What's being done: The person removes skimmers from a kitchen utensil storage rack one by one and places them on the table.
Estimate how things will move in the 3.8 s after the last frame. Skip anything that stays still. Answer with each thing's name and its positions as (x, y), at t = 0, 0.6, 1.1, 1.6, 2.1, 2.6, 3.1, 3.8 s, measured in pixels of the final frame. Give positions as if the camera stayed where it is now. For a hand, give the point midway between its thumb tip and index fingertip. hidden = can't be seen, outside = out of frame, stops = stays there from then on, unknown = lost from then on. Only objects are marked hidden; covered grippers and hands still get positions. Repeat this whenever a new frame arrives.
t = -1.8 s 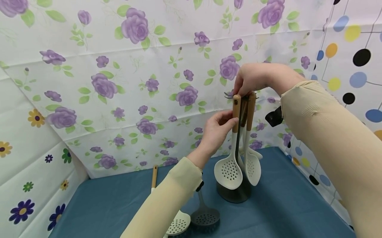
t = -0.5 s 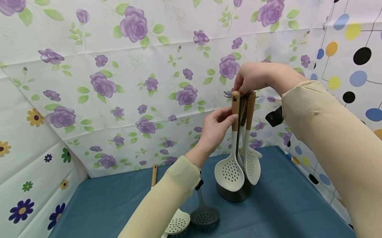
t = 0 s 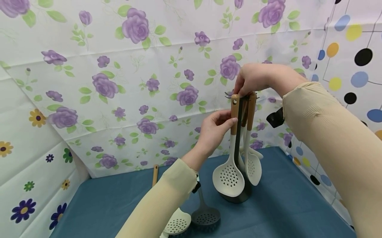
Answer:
white skimmer with wooden handle: (231, 157) (229, 162) (222, 163) (217, 164) (215, 166) (204, 167) (189, 172) (166, 177)
left hand: (233, 116) (228, 120) (220, 121) (215, 121) (211, 121) (200, 124) (183, 127) (157, 133)

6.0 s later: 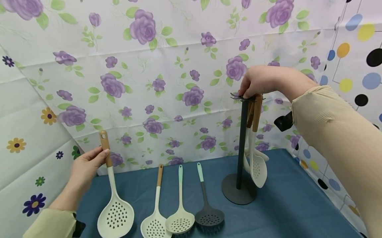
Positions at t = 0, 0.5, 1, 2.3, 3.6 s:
white skimmer with wooden handle: (114, 194) (121, 200) (128, 202) (135, 206) (140, 207)
left hand: (108, 147) (121, 155) (131, 158) (142, 166) (144, 174)

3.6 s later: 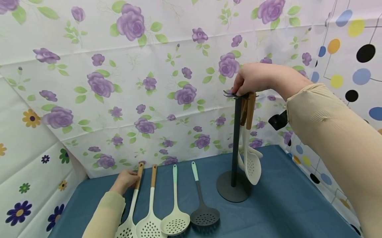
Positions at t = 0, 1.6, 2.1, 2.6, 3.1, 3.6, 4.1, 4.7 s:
white skimmer with wooden handle: (131, 211) (131, 214) (125, 218) stops
left hand: (137, 175) (140, 169) (154, 158) (177, 170) (202, 194) (222, 213) (226, 219) (226, 218)
right hand: (231, 94) (231, 94) (231, 94) (231, 94) (230, 94) (224, 93) (225, 98) (228, 101)

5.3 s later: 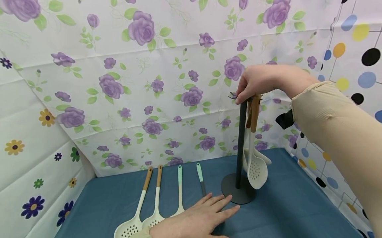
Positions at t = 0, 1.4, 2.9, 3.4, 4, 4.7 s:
left hand: (231, 218) (232, 221) (232, 130) (239, 121) (246, 119) (246, 118)
right hand: (233, 103) (238, 95) (246, 97) stops

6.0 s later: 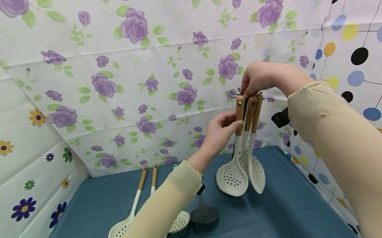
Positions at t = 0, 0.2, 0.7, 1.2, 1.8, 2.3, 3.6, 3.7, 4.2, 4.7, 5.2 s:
white skimmer with wooden handle: (236, 156) (235, 157) (232, 162) (228, 164) (218, 167) (205, 168) (172, 175) (168, 177) (153, 183) (137, 190) (119, 193)
left hand: (239, 117) (237, 119) (232, 122) (227, 123) (215, 127) (202, 128) (162, 134) (157, 135) (141, 140) (124, 146) (103, 150)

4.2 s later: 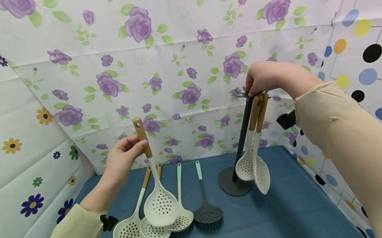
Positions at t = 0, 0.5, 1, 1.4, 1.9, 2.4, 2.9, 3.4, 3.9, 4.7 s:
white skimmer with wooden handle: (157, 182) (141, 189) (123, 192) (109, 195) (94, 197) (83, 200) (82, 205) (97, 205) (103, 206) (111, 210)
left hand: (145, 139) (128, 145) (108, 149) (91, 150) (74, 152) (66, 154) (74, 158) (94, 160) (107, 161) (122, 165)

